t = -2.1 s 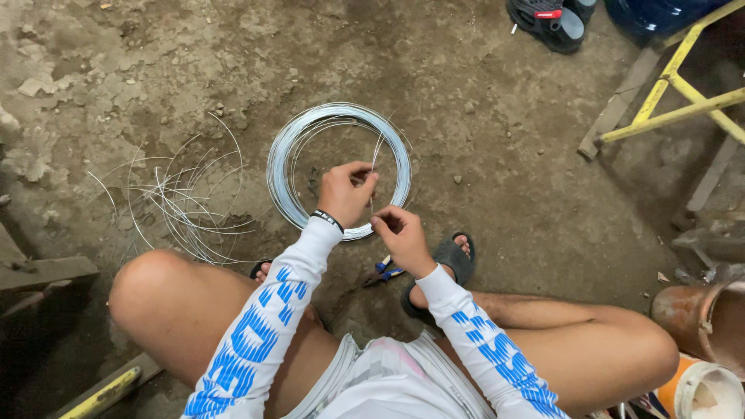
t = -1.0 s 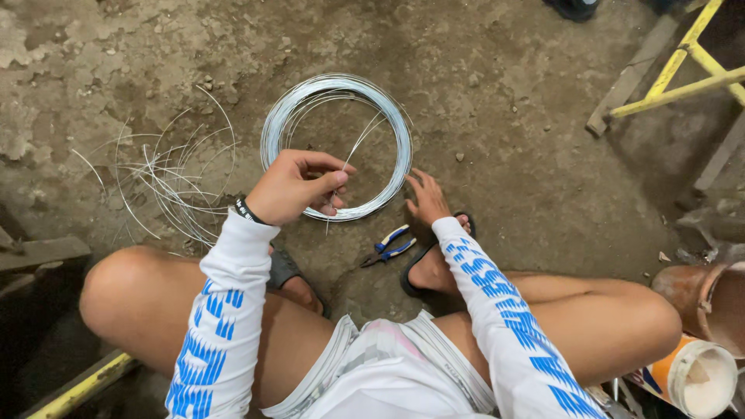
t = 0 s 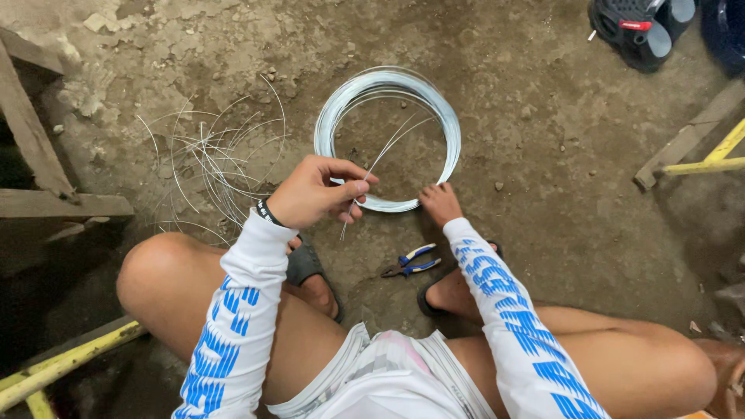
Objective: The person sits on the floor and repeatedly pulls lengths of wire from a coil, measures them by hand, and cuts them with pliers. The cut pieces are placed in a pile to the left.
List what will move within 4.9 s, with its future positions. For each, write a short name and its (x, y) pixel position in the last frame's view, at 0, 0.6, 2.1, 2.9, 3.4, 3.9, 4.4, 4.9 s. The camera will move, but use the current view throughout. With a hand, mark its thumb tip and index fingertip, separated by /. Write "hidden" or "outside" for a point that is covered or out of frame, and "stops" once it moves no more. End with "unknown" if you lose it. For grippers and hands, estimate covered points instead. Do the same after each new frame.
short length of silver wire: (369, 172) (374, 159) (423, 157) (420, 146) (423, 152) (423, 150) (466, 173) (491, 172)
left hand: (364, 186)/(375, 183) (369, 175)/(377, 171) (421, 186)/(427, 177) (422, 176)/(425, 169) (425, 188)/(427, 169) (426, 189)/(428, 170) (428, 226)/(438, 212) (437, 238)/(446, 226)
right hand: (426, 199)/(422, 193) (545, 113)/(557, 102) (423, 202)/(422, 202) (425, 200)/(426, 197) (429, 198)/(428, 198) (446, 186)/(442, 179) (519, 143)/(511, 124) (527, 136)/(534, 120)

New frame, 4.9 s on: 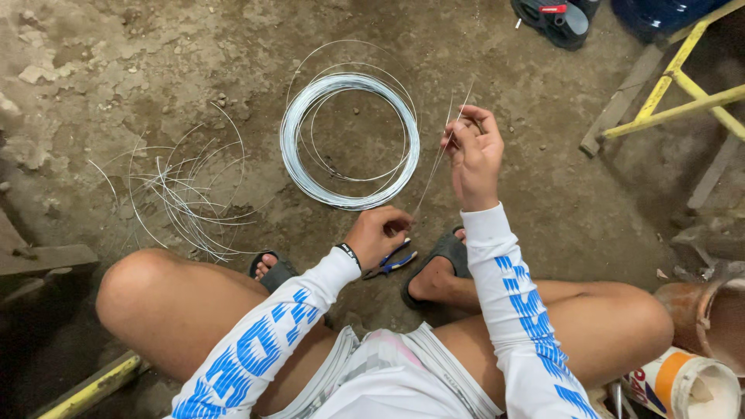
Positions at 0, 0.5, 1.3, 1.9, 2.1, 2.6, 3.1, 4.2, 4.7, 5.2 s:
short length of silver wire: (438, 163) (416, 149) (380, 141) (380, 141) (378, 140) (376, 138) (374, 140) (375, 139) (377, 143) (374, 145)
left hand: (402, 233)/(409, 221) (394, 226)/(401, 213) (393, 188)/(393, 172) (393, 183)/(389, 169) (391, 179)/(387, 165) (385, 172)/(382, 161) (384, 172)/(382, 161) (386, 176)/(383, 165) (392, 185)/(389, 177) (393, 185)/(388, 178)
right hand: (461, 124)/(466, 109) (491, 112)/(486, 96) (400, 203)/(396, 198) (399, 198)/(399, 198) (398, 198)/(399, 199) (402, 202)/(396, 199) (398, 206)/(395, 200) (396, 197)/(397, 195) stops

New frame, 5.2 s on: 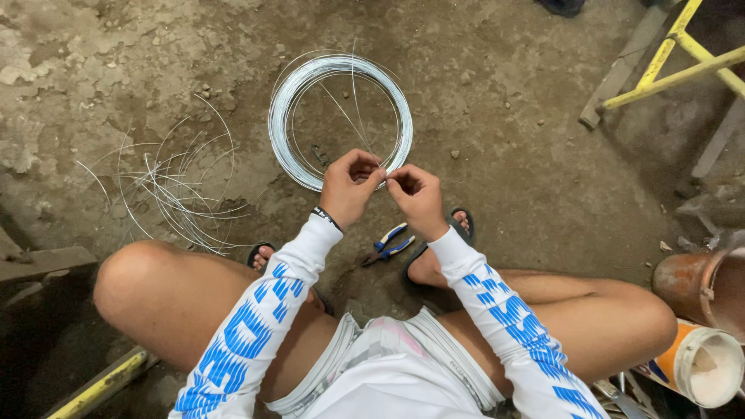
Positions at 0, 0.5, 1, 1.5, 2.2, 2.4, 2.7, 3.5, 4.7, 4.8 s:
short length of silver wire: (362, 132) (365, 132) (364, 131) (355, 131) (349, 123) (358, 118) (362, 117) (357, 131) (371, 147) (372, 149)
left hand: (383, 173)/(378, 166) (384, 173)/(378, 169) (382, 173)/(378, 169) (365, 155)/(367, 157) (352, 146)/(355, 148) (359, 150)/(363, 150) (364, 153)/(367, 152) (354, 152)/(358, 152) (361, 164)/(365, 164) (364, 167)/(368, 166)
right hand: (389, 182)/(388, 180) (389, 182)/(388, 180) (388, 182)/(387, 182) (383, 187)/(385, 188) (386, 183)/(386, 175) (374, 172)/(376, 163) (367, 162)/(368, 159) (363, 195)/(366, 187) (360, 186)/(359, 183) (361, 183)/(360, 182)

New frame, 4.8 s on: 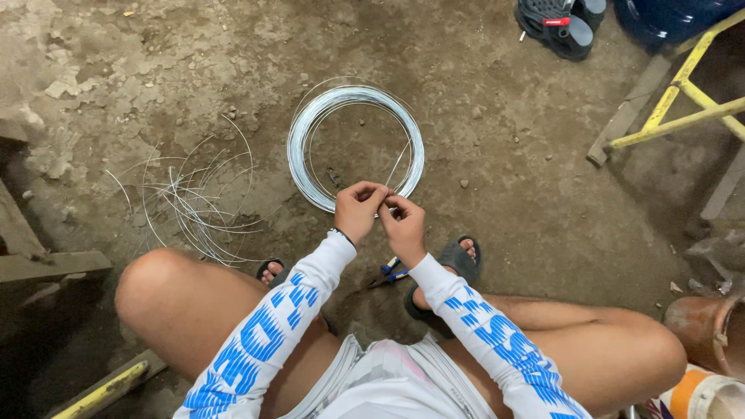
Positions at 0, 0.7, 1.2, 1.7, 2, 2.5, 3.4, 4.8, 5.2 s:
blue-handled pliers: (391, 274) (391, 274) (391, 274) (391, 274) (381, 275) (387, 208) (377, 203) (386, 203) (387, 205)
short length of silver wire: (391, 173) (390, 173) (389, 180) (382, 182) (380, 182) (383, 177) (388, 190) (391, 192) (383, 197)
left hand: (382, 190)/(386, 190) (379, 183)/(383, 185) (379, 188)/(383, 189) (369, 191)/(373, 193) (367, 190)/(371, 192) (371, 184)/(375, 186) (381, 195)/(384, 197) (386, 196)/(388, 197) (373, 185)/(372, 187)
right hand: (378, 205)/(377, 204) (362, 225)/(364, 223) (368, 231)/(369, 221) (400, 271)/(391, 261) (397, 279)/(392, 264) (401, 223)/(392, 211) (392, 213)/(389, 196) (397, 210)/(395, 202) (397, 213)/(395, 206)

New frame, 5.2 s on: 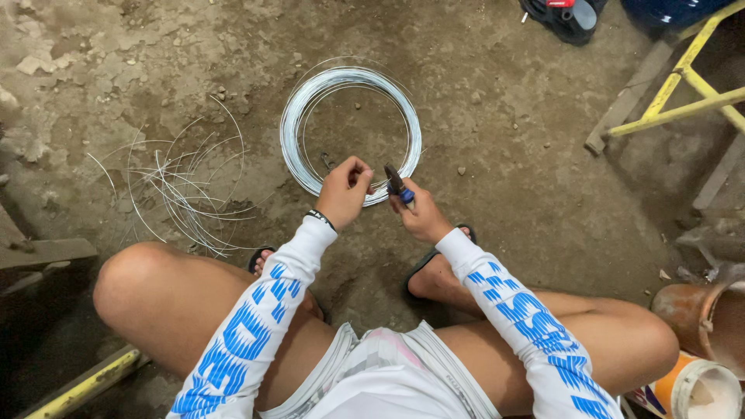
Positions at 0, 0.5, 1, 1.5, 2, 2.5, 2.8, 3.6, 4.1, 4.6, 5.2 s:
blue-handled pliers: (399, 190) (394, 197) (388, 202) (387, 199) (390, 196) (394, 196) (368, 197) hidden outside (122, 200) (386, 257)
short length of silver wire: (380, 184) hidden hidden hidden (382, 168) (359, 149) (360, 148) (377, 142) hidden hidden (360, 114)
thin silver wire piece: hidden hidden hidden hidden hidden hidden hidden outside (156, 142) (156, 142) hidden
left hand: (369, 172)/(368, 174) (380, 176)/(372, 167) (383, 183)/(379, 187) (381, 184)/(379, 188) (375, 176)/(372, 181) (351, 154)/(349, 162) (353, 154)/(352, 162) (368, 149)/(365, 155) (372, 152)/(365, 151) (364, 145)/(358, 143) (344, 115)/(344, 119)
right hand: (393, 200)/(391, 194) (392, 208)/(387, 195) (394, 216)/(387, 198) (396, 217)/(388, 196) (398, 210)/(393, 191) (377, 209)/(383, 196) (359, 211)/(361, 192) (333, 95)/(335, 36) (76, 101)/(69, 72) (320, 186)/(302, 162) (397, 246)/(403, 230)

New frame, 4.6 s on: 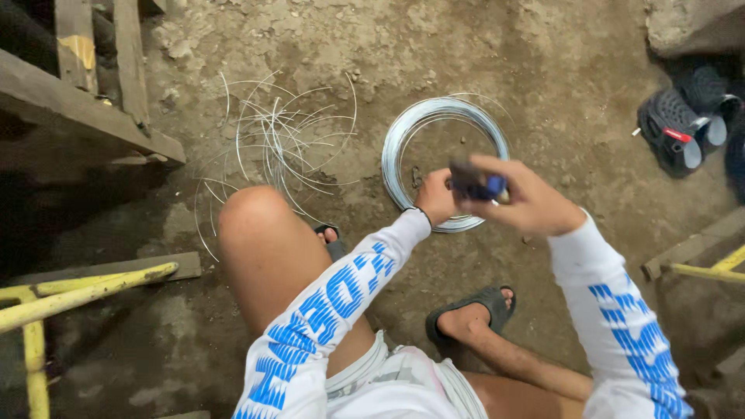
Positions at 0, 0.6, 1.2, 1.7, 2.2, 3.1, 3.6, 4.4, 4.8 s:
coil of silver wire: (446, 164) (446, 164) (456, 173) (454, 174) (492, 182) stops
blue-handled pliers: (480, 185) (443, 295) (466, 298) stops
short length of silver wire: hidden (496, 166) (506, 180) (515, 188) (481, 201) (486, 201) (478, 208) stops
left hand: (469, 189)/(461, 184) (484, 161)/(478, 163) (501, 160)/(498, 164) (519, 182)/(512, 185) (490, 182)/(483, 186) (478, 194)/(480, 190) (483, 195)/(482, 192) (488, 198)/(490, 181) (487, 196)/(487, 178)
right hand: (461, 214)/(453, 187) (434, 286)/(445, 274) (439, 247)/(438, 243) (407, 232)/(411, 213) (488, 228)/(478, 214) (477, 226)/(473, 218) (471, 229)/(469, 220) (465, 232)/(463, 224) (469, 231)/(465, 226)

